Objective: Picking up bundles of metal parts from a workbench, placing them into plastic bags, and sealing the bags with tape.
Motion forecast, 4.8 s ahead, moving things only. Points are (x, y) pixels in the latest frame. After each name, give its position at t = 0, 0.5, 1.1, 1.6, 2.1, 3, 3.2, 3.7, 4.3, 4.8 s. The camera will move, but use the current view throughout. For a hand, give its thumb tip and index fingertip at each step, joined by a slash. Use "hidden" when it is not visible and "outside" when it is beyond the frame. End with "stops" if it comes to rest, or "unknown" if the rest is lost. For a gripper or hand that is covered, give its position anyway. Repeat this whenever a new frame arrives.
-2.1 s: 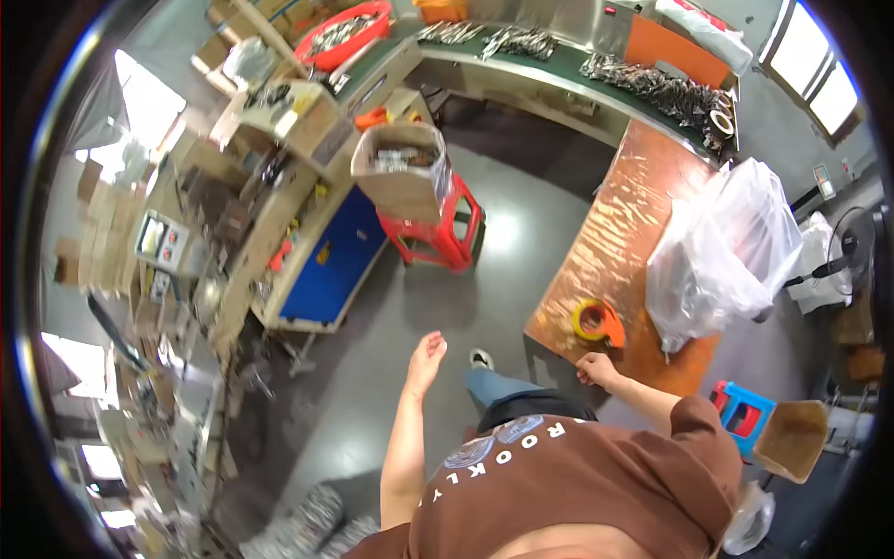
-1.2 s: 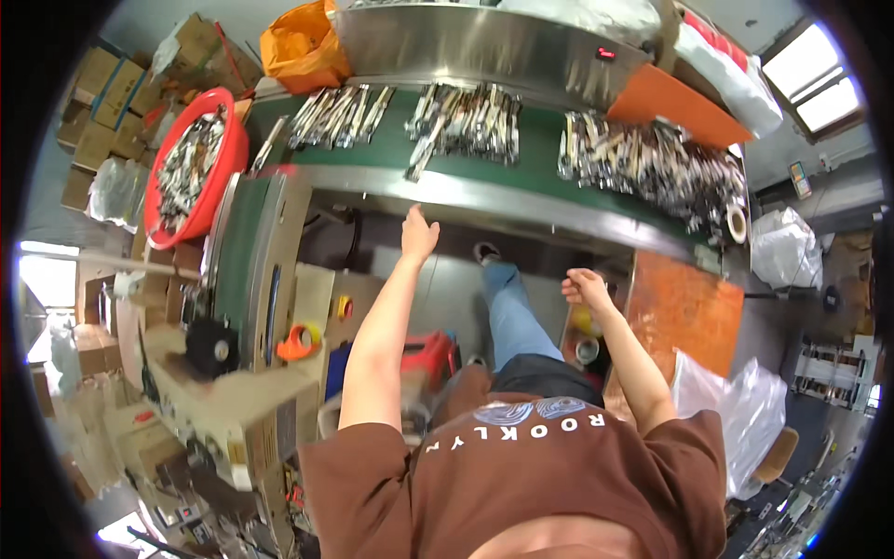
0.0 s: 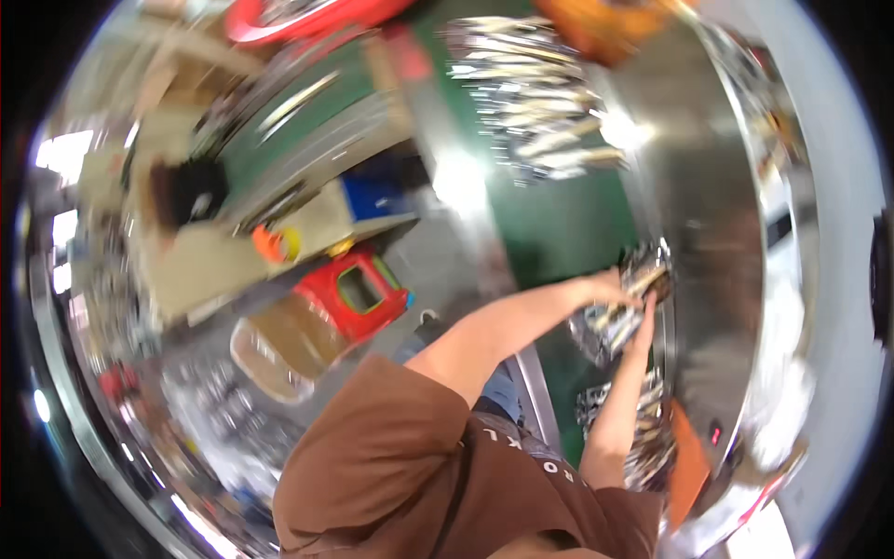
orange tape dispenser with yellow tape: (360, 496) (360, 496) (360, 496) (360, 496) (360, 496) (376, 490) outside outside outside (541, 543)
clear plastic bag: (275, 359) (275, 359) (275, 359) (268, 366) (288, 418) (491, 535) (491, 528) (502, 515) (508, 554) (508, 554)
bundle of wrapped parts: (622, 300) (264, 363) (288, 368) (281, 352) hidden hidden hidden hidden hidden hidden
pile of wrapped parts: (531, 98) (531, 98) (531, 98) (531, 98) (531, 98) (531, 98) (531, 98) (531, 98) (531, 98) (591, 252)
left hand: (638, 308)/(631, 273) (283, 357)/(288, 348) (337, 385)/(338, 365) (278, 392)/(276, 415) (293, 399)/(292, 404) (489, 520)/(485, 516) (484, 516)/(475, 509) (505, 506)/(498, 499) (550, 514)/(558, 513) (587, 349)/(607, 351)
right hand: (652, 294)/(634, 283) (263, 366)/(258, 350) (297, 339)/(282, 370) (290, 324)/(280, 349) (277, 405)/(276, 407) (375, 497)/(372, 492) outside outside outside outside/(544, 553)

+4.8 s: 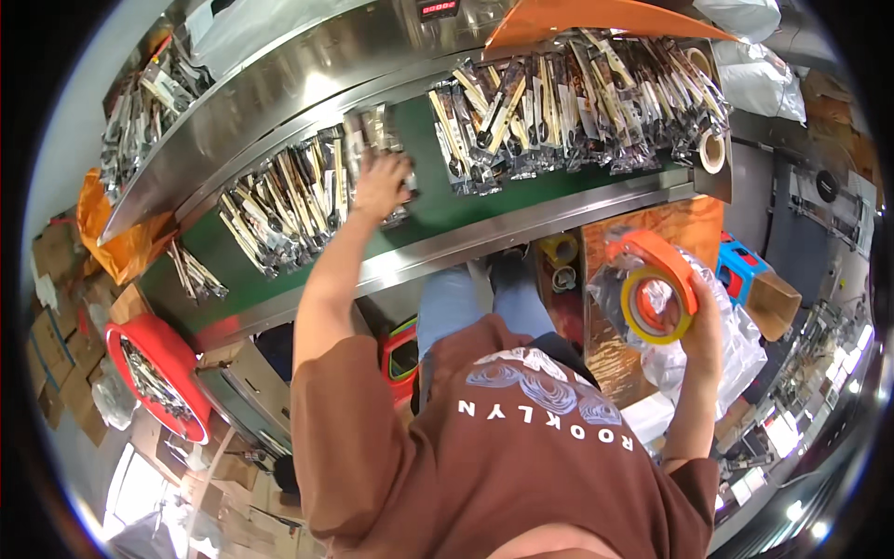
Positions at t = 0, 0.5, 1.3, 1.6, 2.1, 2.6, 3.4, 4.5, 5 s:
orange tape dispenser with yellow tape: (654, 288) (645, 271) (741, 378) (744, 328) (747, 331) (678, 393) (611, 399) hidden hidden
clear plastic bag: (622, 293) (622, 293) (622, 293) (622, 293) (637, 292) (638, 293) (664, 277) hidden hidden
pile of wrapped parts: (314, 196) (245, 233) (245, 233) (245, 233) (245, 233) (245, 233) (245, 233) (213, 259) (210, 267)
left hand: (404, 189)/(405, 163) (521, 182)/(540, 210) (684, 193)/(674, 193) (642, 230)/(637, 223) (668, 348)/(681, 333) (638, 313)/(645, 299) (659, 309)/(657, 305) (278, 237)/(272, 216) unknown
right hand: (700, 270)/(675, 288) (689, 305)/(661, 273) (750, 394)/(742, 378) (749, 311)/(736, 317) (746, 310)/(731, 318) (676, 408)/(673, 409) (616, 389)/(620, 401) outside unknown

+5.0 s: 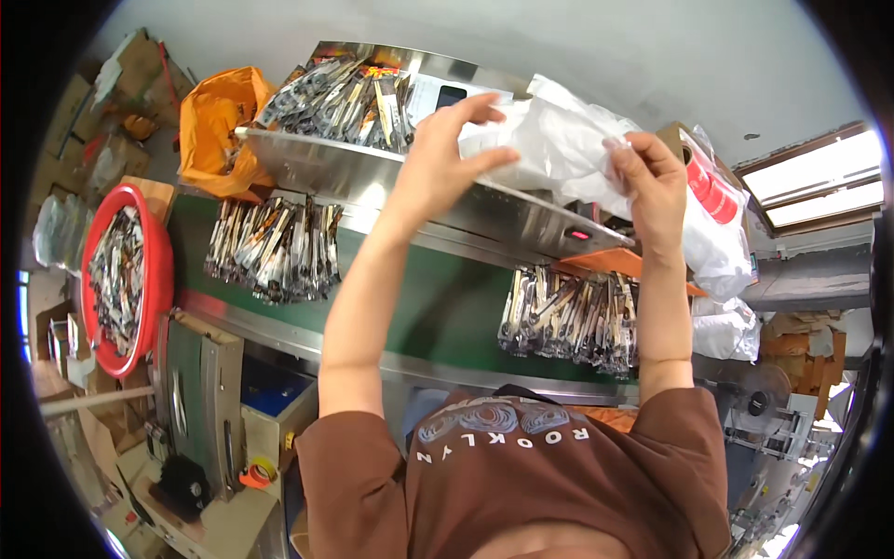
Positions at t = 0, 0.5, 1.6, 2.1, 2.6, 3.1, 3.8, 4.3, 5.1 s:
clear plastic bag: (559, 144) (598, 324) (436, 501) (332, 506) (349, 505) (347, 523) hidden hidden hidden
bundle of wrapped parts: (542, 310) (542, 310) (542, 310) (542, 310) (542, 310) (542, 310) (542, 310) (559, 315) (472, 300)
left hand: (512, 159)/(495, 97) (551, 380)/(540, 358) (438, 533)/(436, 534) (325, 537)/(333, 534) (379, 533)/(380, 531) outside (507, 310)/(485, 294) (554, 311)/(527, 301) (469, 289)/(451, 283)
right hand: (624, 147)/(613, 144) (559, 355)/(551, 347) (429, 473)/(424, 469) (303, 469)/(306, 462) (373, 485)/(375, 483) (351, 487)/(351, 480) (593, 311)/(606, 320) (564, 322)/(589, 324) (488, 281)/(516, 291)

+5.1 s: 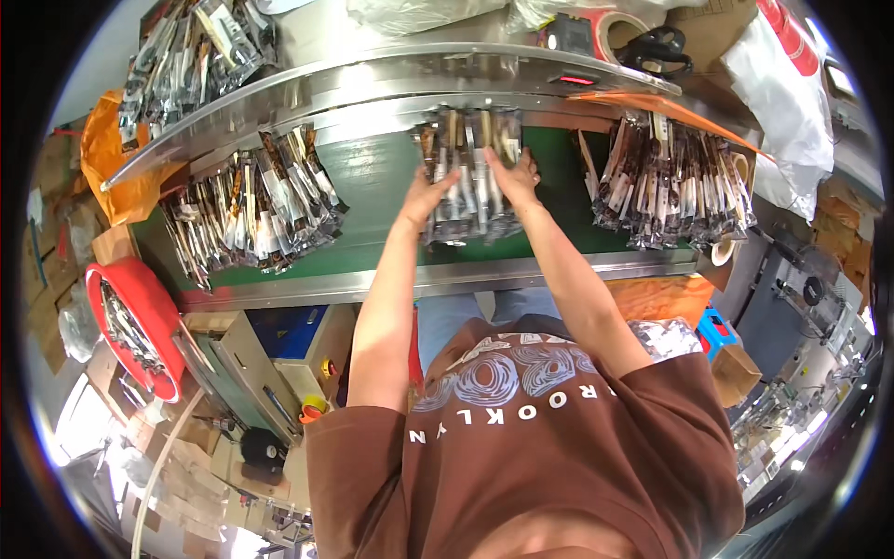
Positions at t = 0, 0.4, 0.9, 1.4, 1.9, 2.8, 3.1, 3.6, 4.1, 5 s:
pile of wrapped parts: (258, 207) (258, 207) (240, 219) (306, 205) (343, 195) stops
bundle of wrapped parts: (472, 175) (407, 160) (306, 219) (424, 188) (466, 180) (445, 173) (445, 173) hidden hidden hidden
bundle of wrapped parts: (645, 179) (645, 179) (645, 179) (635, 182) (648, 181) (550, 179) (558, 178) (467, 182) (556, 164) (393, 463)
left hand: (457, 173)/(438, 164) (390, 148)/(373, 149) (263, 198)/(233, 203) (393, 180)/(346, 173) (526, 168)/(497, 135) (533, 163)/(502, 157) (553, 180)/(504, 149) (459, 168)/(441, 168) (563, 157)/(510, 135) (397, 466)/(391, 466)
right hand: (484, 153)/(529, 151) (395, 159)/(429, 149) (307, 194)/(324, 174) (661, 154)/(668, 159) (678, 183)/(696, 196) (564, 191)/(573, 197) (591, 165)/(618, 156) (482, 184)/(509, 159) (597, 127)/(574, 129) (388, 470)/(369, 451)

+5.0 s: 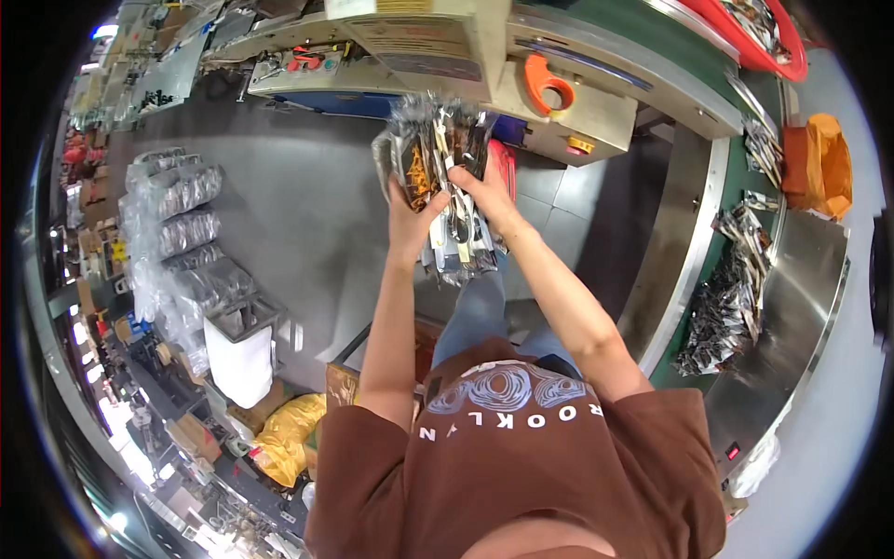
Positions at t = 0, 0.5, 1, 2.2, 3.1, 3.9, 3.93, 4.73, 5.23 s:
clear plastic bag: (387, 161) (387, 161) (387, 161) (387, 161) (387, 161) (387, 161) (387, 161) (387, 161) (440, 166)
bundle of wrapped parts: (441, 182) (468, 165) hidden hidden hidden (459, 181) (459, 181) hidden hidden
bundle of wrapped parts: (608, 495) (608, 495) (624, 473) (612, 452) (651, 405) (680, 265) (663, 247) (453, 193) (432, 183)
left hand: (455, 199)/(417, 166) (453, 223)/(458, 225) (671, 251)/(677, 242) (621, 475)/(645, 444) (683, 413)/(681, 383) (690, 278)/(672, 237) (675, 242)/(653, 207) (477, 202)/(480, 190) (420, 246)/(427, 253)
right hand: (455, 179)/(473, 140) (434, 175)/(449, 165) (632, 484)/(627, 485) (612, 473)/(589, 478) (674, 431)/(664, 419) (708, 267)/(686, 240) (691, 221)/(668, 199) (430, 235)/(422, 219) (467, 167)/(414, 183)

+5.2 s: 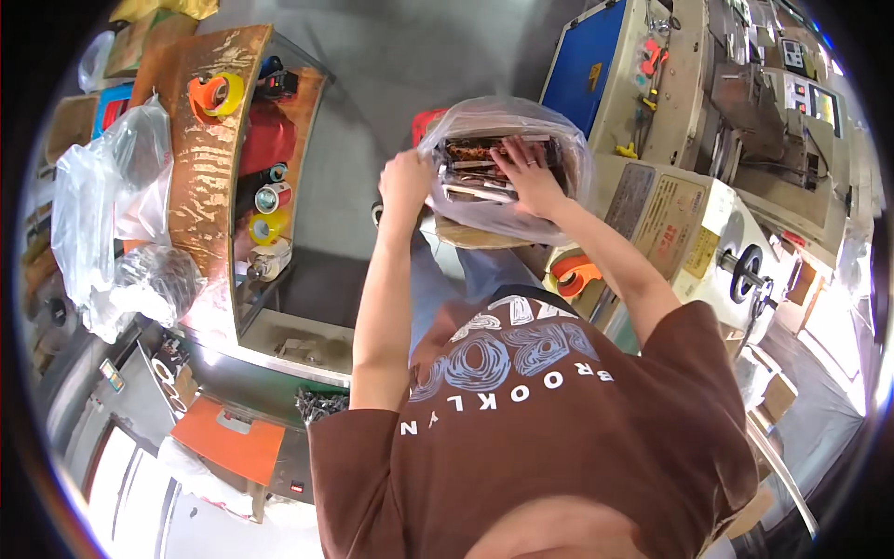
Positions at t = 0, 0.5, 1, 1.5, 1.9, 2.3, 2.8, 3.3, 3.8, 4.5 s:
orange tape dispenser with yellow tape: (215, 95) (215, 95) (215, 95) (215, 95) (215, 95) (215, 95) (215, 95) (215, 95) (170, 66) (164, 222)
clear plastic bag: (506, 168) (494, 175) (404, 172) (195, 134) (139, 201) (189, 210) (167, 206) (161, 212) (169, 182) (217, 171)
bundle of wrapped parts: (496, 168) (523, 166) (394, 225) (186, 172) (152, 220) (193, 216) (167, 210) (155, 216) hidden hidden
left hand: (432, 157)/(420, 160) (513, 163)/(503, 143) (358, 147)/(356, 130) (141, 198)/(137, 169) (112, 224)/(118, 221) (159, 221)/(164, 227) (149, 249)/(151, 243) (144, 249)/(143, 246) (156, 221)/(155, 211) (178, 182)/(177, 175)
right hand: (510, 204)/(501, 152) (540, 185)/(540, 179) (577, 135)/(572, 109) (226, 75)/(227, 71) (130, 153)/(135, 152) (195, 173)/(201, 172) (177, 146)/(189, 150) (183, 172)/(199, 142) (166, 67)/(185, 67) (162, 247)/(168, 225)

